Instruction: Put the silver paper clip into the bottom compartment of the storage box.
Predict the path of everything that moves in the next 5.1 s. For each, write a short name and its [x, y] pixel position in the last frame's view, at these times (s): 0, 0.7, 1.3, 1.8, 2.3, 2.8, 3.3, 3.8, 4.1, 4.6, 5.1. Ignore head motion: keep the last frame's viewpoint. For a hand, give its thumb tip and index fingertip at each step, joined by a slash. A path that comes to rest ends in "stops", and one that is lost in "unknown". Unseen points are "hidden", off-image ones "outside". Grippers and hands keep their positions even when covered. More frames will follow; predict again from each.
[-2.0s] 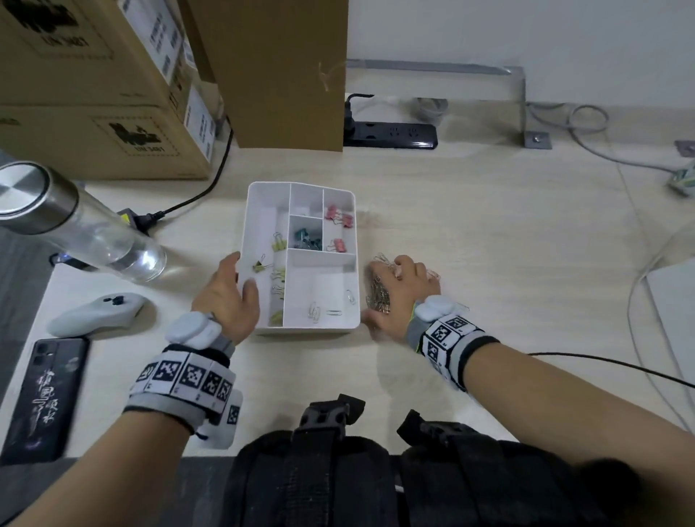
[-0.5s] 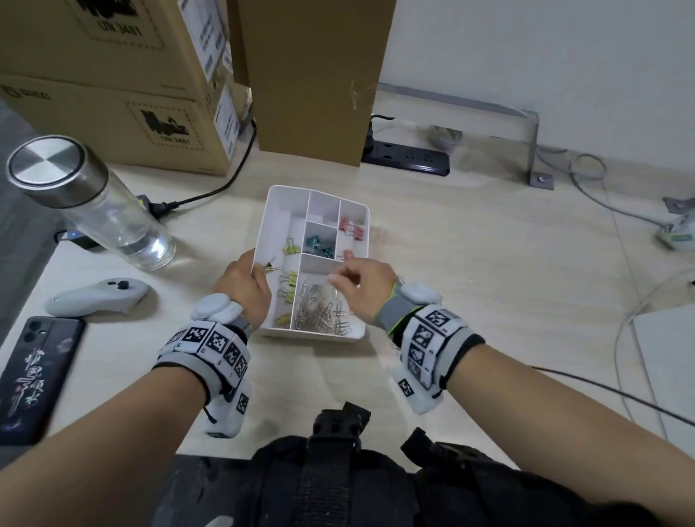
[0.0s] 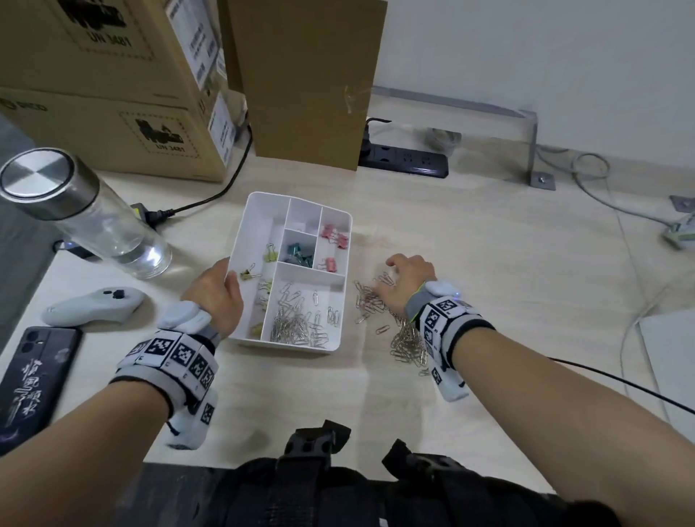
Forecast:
bunch of silver paper clips: [389, 317] [396, 347] [424, 318] [418, 316] [406, 318] [410, 317] [350, 299] [412, 325] [412, 325] [388, 322] [388, 339]
left hand: [231, 271]/[231, 264] [237, 273]/[240, 270] [230, 273]/[232, 272] [267, 274]/[271, 273] [270, 273]/[272, 268] [268, 273]/[271, 272] [269, 274]/[271, 271] [269, 274]/[269, 273] [248, 273]/[247, 273] stops
right hand: [372, 284]/[386, 267] [398, 327]/[399, 325] [381, 348]/[385, 346] [402, 344]/[401, 326] [401, 331]/[415, 314] [422, 301]/[429, 307] [354, 279]/[360, 282] [424, 272]/[424, 273] [391, 288]/[405, 276] [379, 326]/[381, 314] [385, 324]/[384, 307]

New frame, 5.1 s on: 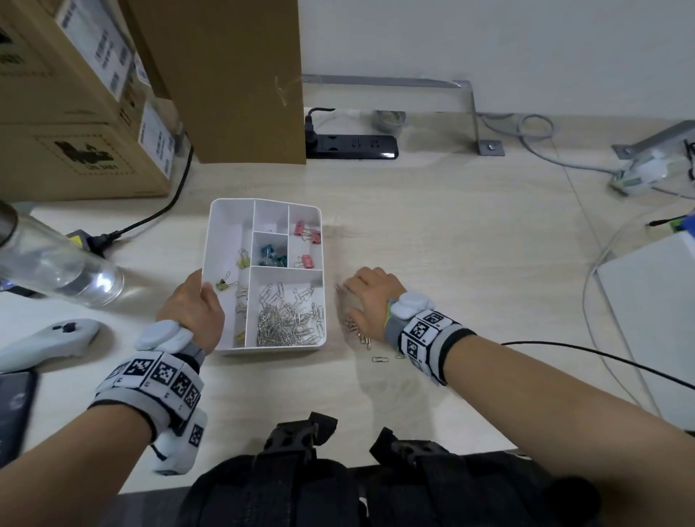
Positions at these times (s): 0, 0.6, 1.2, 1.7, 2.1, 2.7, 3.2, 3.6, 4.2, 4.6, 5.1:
bunch of silver paper clips: [357, 326] [381, 322] [381, 322] [381, 322] [373, 320] [356, 311] [366, 304] [301, 298] [299, 317] stops
left hand: [206, 284]/[207, 281] [206, 285]/[210, 281] [219, 283]/[222, 279] stops
right hand: [353, 312]/[350, 295] [374, 271]/[379, 265] [435, 310]/[434, 318] [404, 344]/[430, 327] [363, 343]/[381, 309] [361, 316]/[370, 305] [370, 282]/[377, 288] [297, 272]/[304, 279] [384, 272]/[389, 272] [388, 301]/[395, 302] [346, 316]/[370, 285]

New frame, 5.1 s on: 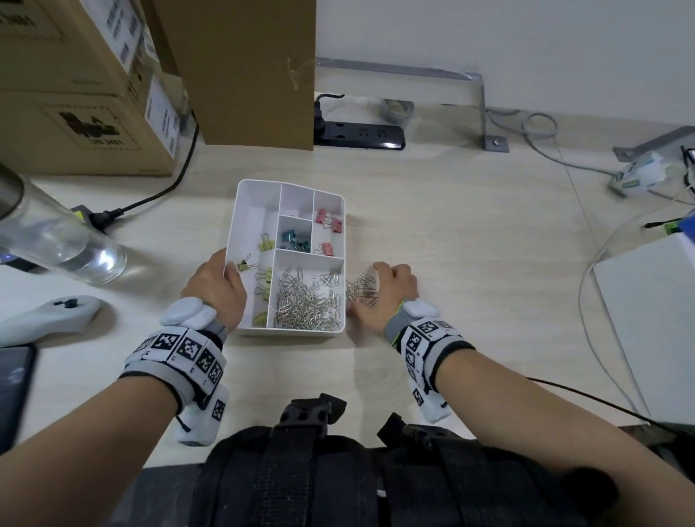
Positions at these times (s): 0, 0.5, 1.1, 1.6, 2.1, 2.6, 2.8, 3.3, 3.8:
right hand: [350, 303]/[374, 273] [357, 303]/[353, 290] [372, 278]/[376, 277] [291, 280]/[300, 281] [385, 265]/[391, 263] [352, 326]/[380, 301] [349, 316]/[369, 298] [370, 310]/[368, 300] [375, 282]/[380, 289]

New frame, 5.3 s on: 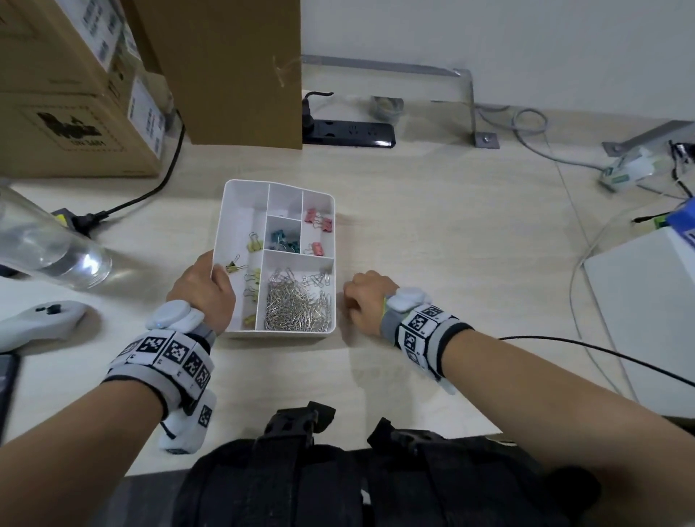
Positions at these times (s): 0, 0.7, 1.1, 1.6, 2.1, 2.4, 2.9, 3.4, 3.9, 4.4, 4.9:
right hand: [350, 310]/[347, 305] [357, 332]/[372, 305] [366, 322]/[366, 319] [374, 282]/[376, 285] [326, 287]/[328, 285] [381, 314]/[385, 311] [378, 333]/[383, 333] [380, 331]/[379, 330] [373, 345]/[370, 341] [363, 317]/[366, 315] [343, 284]/[341, 283]

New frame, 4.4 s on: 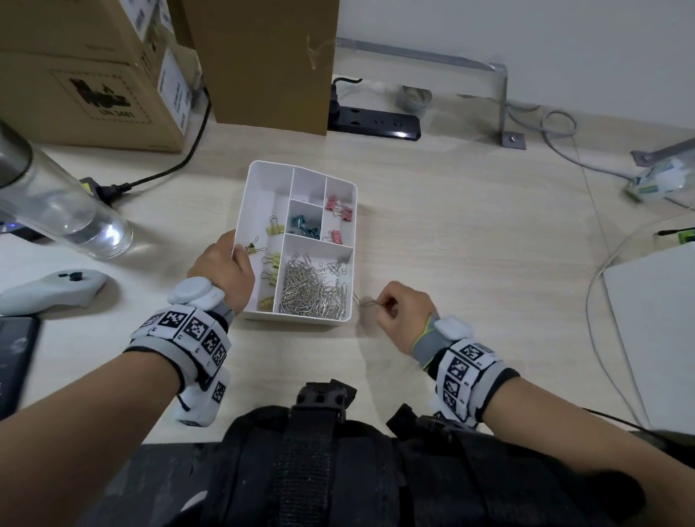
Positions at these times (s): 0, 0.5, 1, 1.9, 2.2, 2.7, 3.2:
white compartment storage box: [295, 242] [295, 242] [295, 242] [295, 242] [295, 242] [324, 271] [344, 228]
left hand: [236, 246]/[236, 244] [233, 245]/[232, 244] [234, 246]/[232, 243] [234, 246]/[233, 246] [236, 247]/[236, 241] [269, 243]/[278, 226] [276, 243]/[250, 209]
right hand: [378, 308]/[380, 306] [360, 273]/[358, 272] [372, 306]/[368, 308] [368, 299]/[362, 295] [336, 275]/[335, 269] [381, 294]/[374, 271] [355, 280]/[365, 280]

